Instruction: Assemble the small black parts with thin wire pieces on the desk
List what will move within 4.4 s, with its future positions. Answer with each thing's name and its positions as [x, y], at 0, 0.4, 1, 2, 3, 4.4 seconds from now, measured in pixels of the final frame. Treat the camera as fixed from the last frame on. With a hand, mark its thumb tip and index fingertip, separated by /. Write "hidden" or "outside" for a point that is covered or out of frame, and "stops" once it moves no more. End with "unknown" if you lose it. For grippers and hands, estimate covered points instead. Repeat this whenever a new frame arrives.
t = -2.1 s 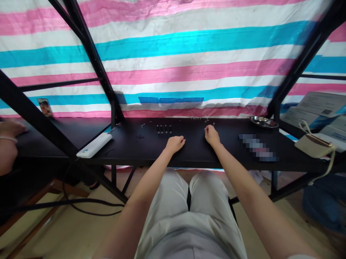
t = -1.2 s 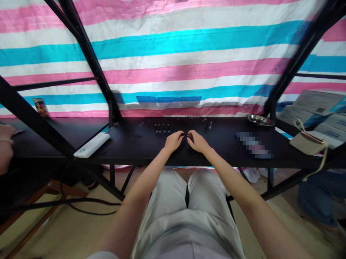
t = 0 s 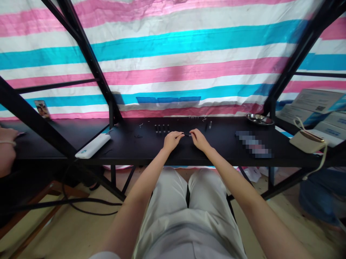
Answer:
small black part with silver ends: [187, 135] [188, 135] [190, 136] [191, 136] [174, 129] [173, 129]
left hand: [184, 135]/[184, 134] [187, 140]/[187, 137] [191, 144]/[190, 141] [194, 138]/[195, 136] [177, 131]/[175, 132] [175, 132]/[172, 133]
right hand: [192, 134]/[189, 134] [193, 135]/[189, 135] [196, 132]/[192, 131] [197, 134]/[192, 130] [200, 131]/[196, 128] [202, 128]/[200, 130]

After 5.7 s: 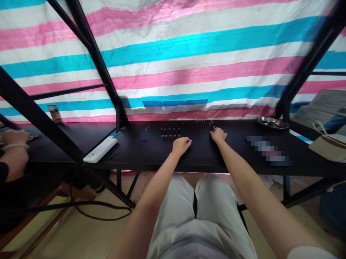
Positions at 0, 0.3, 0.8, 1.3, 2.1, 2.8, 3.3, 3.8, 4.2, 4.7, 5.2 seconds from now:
small black part with silver ends: [212, 129] [199, 137] [194, 141] [195, 137] [198, 139] [190, 135] [182, 132] stops
left hand: [191, 141]/[190, 142] [192, 140]/[194, 133] [192, 142]/[195, 139] [190, 137]/[193, 135] [195, 141]/[196, 139] [170, 131]/[173, 131] [169, 132]/[173, 133] [171, 131]/[174, 135] [174, 132]/[177, 137] stops
right hand: [210, 132]/[212, 132] [198, 139]/[200, 140] [194, 143]/[195, 143] [199, 140]/[199, 140] [200, 140]/[198, 140] [190, 138]/[191, 140] [182, 136]/[183, 136] [190, 137]/[190, 135] [219, 139]/[221, 137] [235, 137]/[241, 133] [233, 139]/[233, 140]

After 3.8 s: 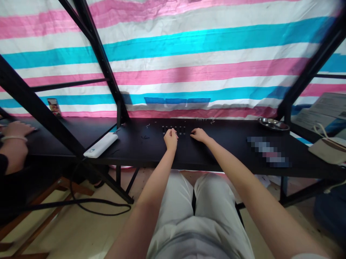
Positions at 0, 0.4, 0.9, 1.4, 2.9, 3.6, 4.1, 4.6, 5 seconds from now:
left hand: [173, 129]/[176, 133] [176, 130]/[179, 134] [177, 130]/[180, 134] [176, 130]/[179, 135] [176, 130]/[179, 135] [175, 130]/[179, 135] [176, 130]/[179, 135] [180, 131]/[182, 136] [184, 133]/[184, 133]
right hand: [191, 136]/[191, 133] [221, 138]/[223, 137] [237, 137]/[242, 133] [235, 139]/[234, 140] [227, 138]/[225, 139] [185, 139]/[183, 135] [184, 139]/[182, 134] [187, 142]/[184, 137] [189, 143]/[186, 140]

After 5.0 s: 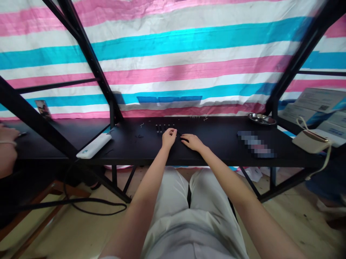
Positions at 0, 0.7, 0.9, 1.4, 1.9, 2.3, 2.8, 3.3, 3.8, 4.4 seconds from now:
small black part with silver ends: [178, 128] [183, 133] [184, 134] [184, 134] [183, 133] [184, 135] [184, 137] [192, 132] [204, 123] [205, 125]
left hand: [176, 130]/[176, 131] [179, 131]/[179, 129] [182, 134]/[182, 133] [182, 134]/[181, 133] [179, 133]/[178, 132] [185, 137]/[184, 135] [185, 137]/[184, 135] [183, 135]/[183, 136] stops
right hand: [182, 141]/[179, 138] [189, 132]/[189, 135] [188, 132]/[189, 135] [185, 135]/[187, 134] [187, 134]/[188, 134] [186, 135]/[185, 135] [183, 141]/[186, 143] [191, 134]/[192, 136] [204, 127]/[204, 127] [205, 128]/[206, 128]

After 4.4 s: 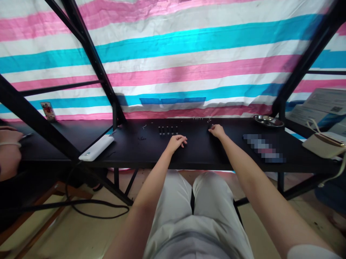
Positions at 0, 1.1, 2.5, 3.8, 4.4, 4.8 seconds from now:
small black part with silver ends: [177, 129] [177, 129] [189, 133] [193, 134] stops
left hand: [186, 137]/[187, 140] [183, 136]/[185, 137] [184, 133]/[185, 131] [188, 132]/[189, 136] stops
right hand: [209, 130]/[210, 130] [212, 133]/[213, 134] [200, 134]/[197, 132] [197, 135]/[198, 138] [197, 135]/[196, 135] [194, 138]/[193, 136]

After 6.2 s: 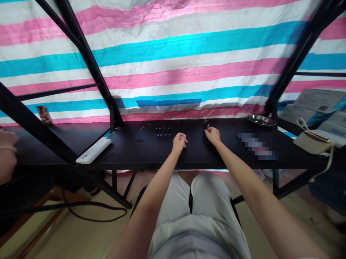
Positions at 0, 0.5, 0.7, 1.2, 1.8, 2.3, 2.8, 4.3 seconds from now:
small black part with silver ends: [169, 131] [169, 131] [169, 131] [169, 131] [169, 131] [169, 131] [169, 129] [184, 138]
left hand: [185, 135]/[185, 137] [186, 136]/[185, 138] [186, 136]/[186, 138] [186, 137]/[186, 138] [186, 137]/[186, 138] [183, 137]/[182, 131] [171, 133]/[170, 129] [182, 136]/[182, 135]
right hand: [205, 130]/[206, 131] [204, 131]/[205, 131] [205, 131]/[205, 132] [207, 133]/[208, 133] [207, 135]/[209, 135] [203, 137]/[202, 137] [203, 137]/[202, 137] [191, 139]/[190, 138]

